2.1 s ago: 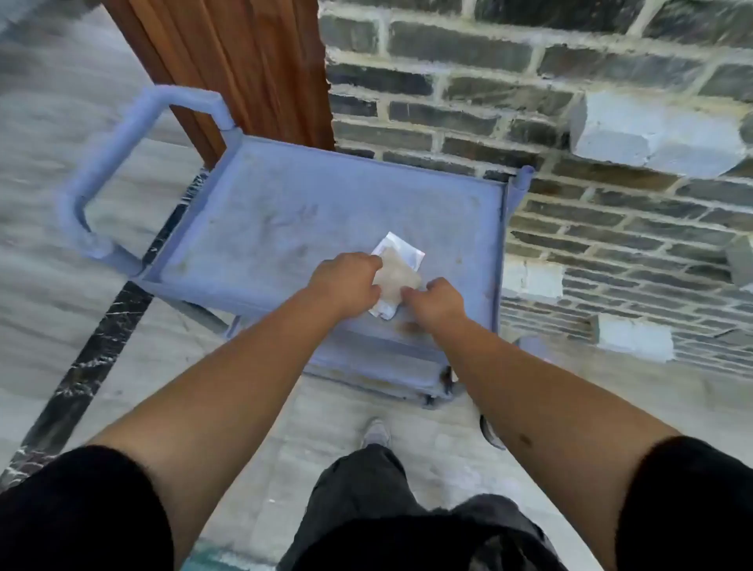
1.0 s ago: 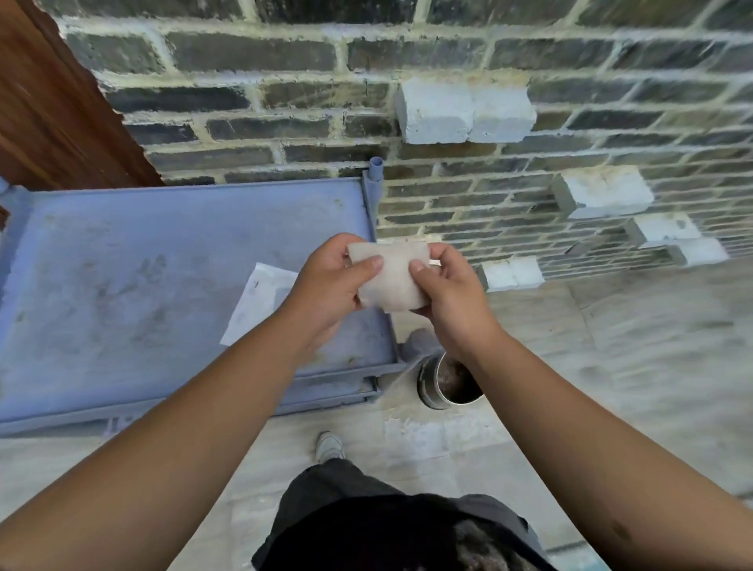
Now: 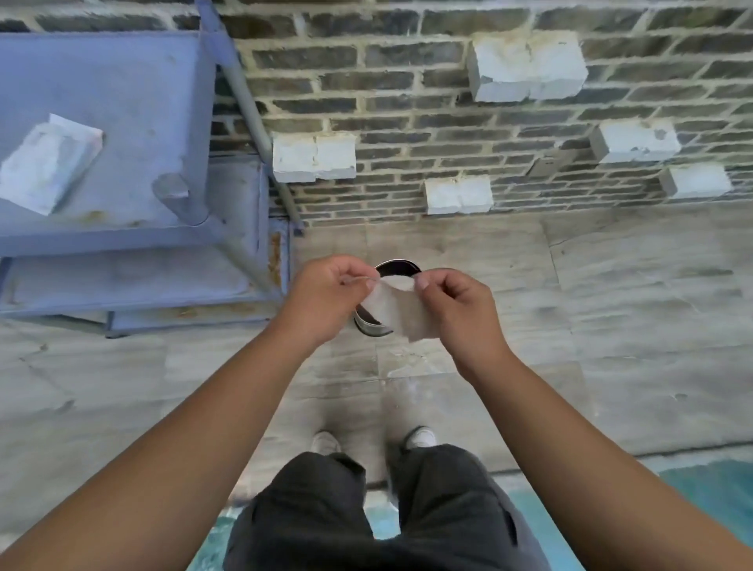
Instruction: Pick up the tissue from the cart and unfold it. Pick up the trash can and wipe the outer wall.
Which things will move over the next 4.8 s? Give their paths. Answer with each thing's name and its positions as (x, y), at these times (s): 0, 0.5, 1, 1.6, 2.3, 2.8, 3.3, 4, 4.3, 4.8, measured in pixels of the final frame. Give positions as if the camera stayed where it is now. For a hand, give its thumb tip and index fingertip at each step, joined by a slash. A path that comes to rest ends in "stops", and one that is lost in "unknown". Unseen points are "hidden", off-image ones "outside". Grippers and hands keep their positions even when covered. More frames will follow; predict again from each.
white wet tissue: (400, 306) (383, 309) (379, 303) (385, 307) (387, 311) (399, 307) (430, 285) (419, 283) (396, 288) (367, 304)
black trash can with silver rim: (382, 304) (382, 304) (382, 304) (382, 304) (382, 304) (382, 304) (385, 299) (385, 323) (373, 325) (371, 331)
left hand: (371, 278)/(378, 276) (368, 299)/(374, 298) (371, 288)/(374, 293) (377, 294)/(376, 301) (364, 289)/(370, 297) (370, 295)/(375, 296) (400, 316)/(394, 319) (358, 316)/(363, 315) (345, 320)/(348, 315) (343, 332)/(344, 327)
right hand: (420, 280)/(412, 289) (392, 301)/(391, 301) (391, 299)/(392, 295) (395, 299)/(392, 301) (399, 310)/(382, 297) (407, 300)/(391, 299) (442, 279)/(426, 272) (428, 282)/(422, 273) (398, 293)/(396, 295) (368, 315)/(372, 322)

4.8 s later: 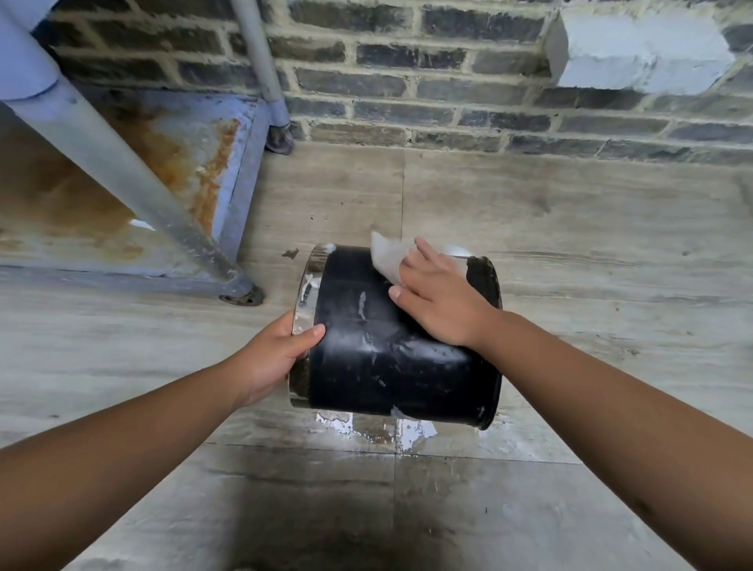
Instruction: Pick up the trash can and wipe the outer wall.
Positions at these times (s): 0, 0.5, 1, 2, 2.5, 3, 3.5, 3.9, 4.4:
white wet tissue: (395, 257) (369, 318) (371, 293) (381, 255) (398, 246) (442, 320) (458, 368) (526, 270) (490, 254)
black trash can with silver rim: (394, 337) (399, 317) (403, 300) (398, 309) (399, 291) (400, 281) (393, 278) (383, 258) (349, 261)
left hand: (323, 327)/(329, 317) (329, 292)/(337, 290) (338, 250)/(336, 252) (313, 238)/(325, 246) (324, 253)/(335, 257) (329, 227)/(332, 226) (318, 222)/(320, 238) (325, 314)/(321, 330) (273, 276)/(261, 272)
right hand: (394, 288)/(404, 306) (382, 376)/(377, 358) (363, 294)/(386, 247) (391, 259)/(396, 229) (413, 259)/(410, 236) (452, 330)/(440, 296) (466, 355)/(461, 376) (518, 260)/(520, 245) (491, 234)/(493, 237)

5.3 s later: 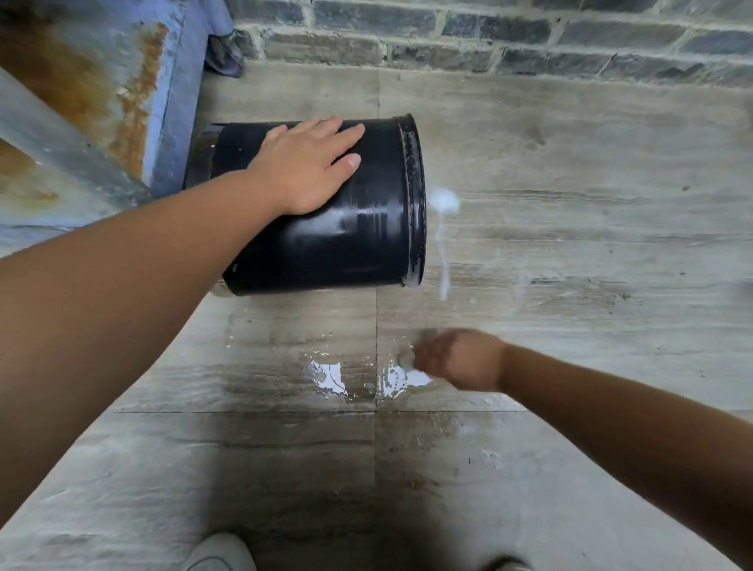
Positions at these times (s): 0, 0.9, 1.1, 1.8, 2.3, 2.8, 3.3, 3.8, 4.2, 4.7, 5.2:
white wet tissue: (412, 356) (396, 316) (406, 337) (483, 210) (469, 179) (447, 299) (433, 375) (464, 261) (457, 181) (437, 280) (422, 357)
black trash can with silver rim: (315, 206) (313, 222) (315, 216) (313, 254) (308, 246) (307, 233) (303, 210) (324, 206) (332, 205) (333, 190) (332, 203)
left hand: (352, 157)/(356, 127) (236, 294)/(220, 283) (230, 266)/(225, 283) (204, 158)/(205, 183) (309, 212)/(289, 167) (320, 235)/(319, 179) (315, 186)/(317, 136) (356, 143)/(335, 110) (348, 201)/(354, 155) (333, 193)/(342, 144) (236, 233)/(178, 169)
right hand: (431, 357)/(413, 357) (375, 269)/(388, 282) (374, 310)/(376, 287) (448, 149)/(452, 141) (434, 140)/(419, 130) (416, 148)/(406, 145) (456, 395)/(430, 385) (445, 249)/(458, 235) (449, 166)/(447, 157) (439, 289)/(431, 286) (421, 365)/(409, 358)

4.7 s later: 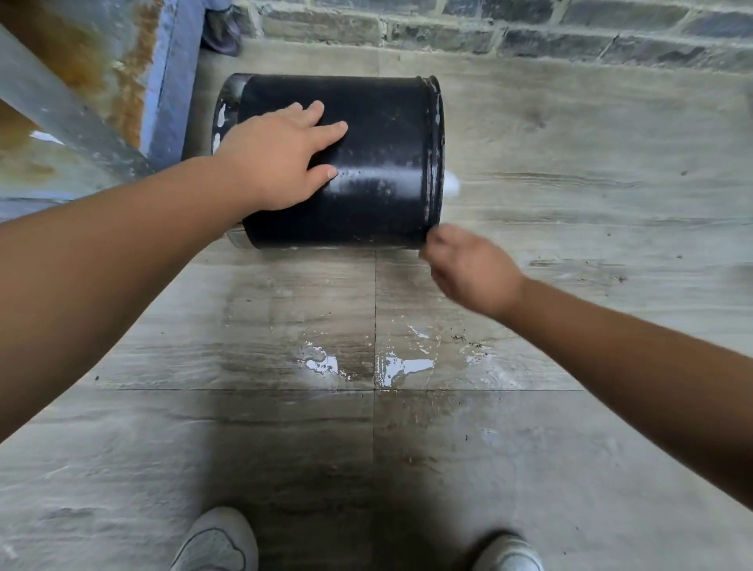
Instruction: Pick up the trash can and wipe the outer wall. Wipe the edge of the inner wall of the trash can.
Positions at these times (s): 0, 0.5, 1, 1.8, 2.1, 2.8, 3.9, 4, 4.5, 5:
white wet tissue: (436, 254) (420, 333) (418, 378) (441, 208) (391, 321) (559, 221) (550, 262) (548, 256) (524, 242) (515, 153)
black trash can with silver rim: (332, 162) (331, 176) (342, 175) (380, 185) (376, 179) (369, 169) (354, 128) (350, 124) (349, 123) (391, 146)
left hand: (332, 165)/(341, 116) (235, 204)/(175, 138) (259, 176)/(250, 166) (285, 174)/(288, 164) (274, 176)/(288, 166) (375, 125)/(345, 92) (300, 162)/(302, 144) (295, 163)/(299, 145) (353, 160)/(361, 149) (439, 194)/(449, 184)
right hand: (437, 264)/(429, 262) (419, 341)/(407, 334) (393, 379)/(388, 370) (432, 199)/(436, 208) (385, 321)/(386, 320) (545, 190)/(559, 189) (540, 221)/(535, 231) (533, 206)/(534, 224) (519, 220)/(524, 214) (504, 166)/(500, 131)

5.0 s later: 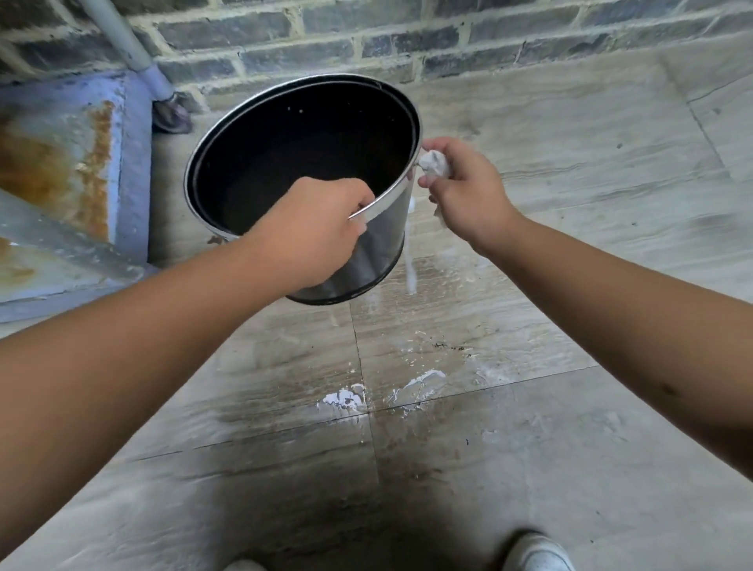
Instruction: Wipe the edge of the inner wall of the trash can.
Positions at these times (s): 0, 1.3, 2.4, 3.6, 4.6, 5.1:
white wet tissue: (433, 167) (403, 151) (392, 161) (373, 164) (368, 170) (358, 179)
black trash can with silver rim: (312, 188) (325, 174) (315, 165) (292, 169) (321, 162) (319, 169)
left hand: (365, 220)/(373, 209) (324, 223)/(302, 240) (337, 210)/(310, 233) (357, 171)/(333, 187) (335, 192)/(327, 204) (245, 200)/(244, 197)
right hand: (427, 181)/(415, 152) (411, 168)/(405, 144) (392, 171)/(392, 156) (377, 172)/(379, 154) (375, 177)/(374, 160) (363, 189)/(363, 171)

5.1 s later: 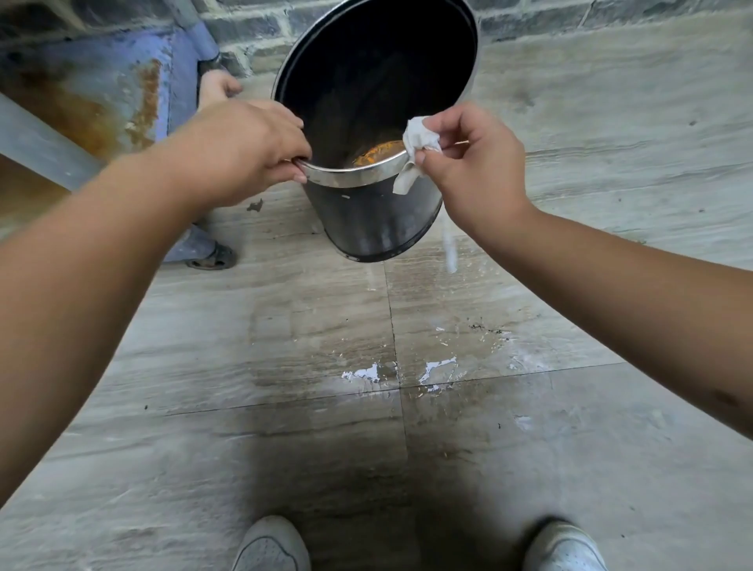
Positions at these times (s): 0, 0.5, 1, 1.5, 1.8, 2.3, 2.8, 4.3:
white wet tissue: (418, 144) (454, 146) (446, 169) (454, 156) (458, 153) (394, 158) (389, 117) (435, 87)
black trash can with silver rim: (376, 132) (396, 135) (393, 134) (368, 136) (371, 142) (387, 124) (379, 123) (379, 123)
left hand: (298, 161)/(295, 159) (412, 170)/(376, 183) (354, 170)/(355, 143) (432, 165)/(410, 169) (348, 193)/(337, 116) (361, 149)/(350, 131) (398, 130)/(390, 124) (327, 92)/(338, 58)
right hand: (421, 155)/(425, 134) (461, 160)/(454, 138) (451, 181)/(444, 159) (453, 176)/(448, 145) (457, 166)/(449, 139) (389, 168)/(391, 148) (380, 149)/(386, 90) (434, 87)/(419, 72)

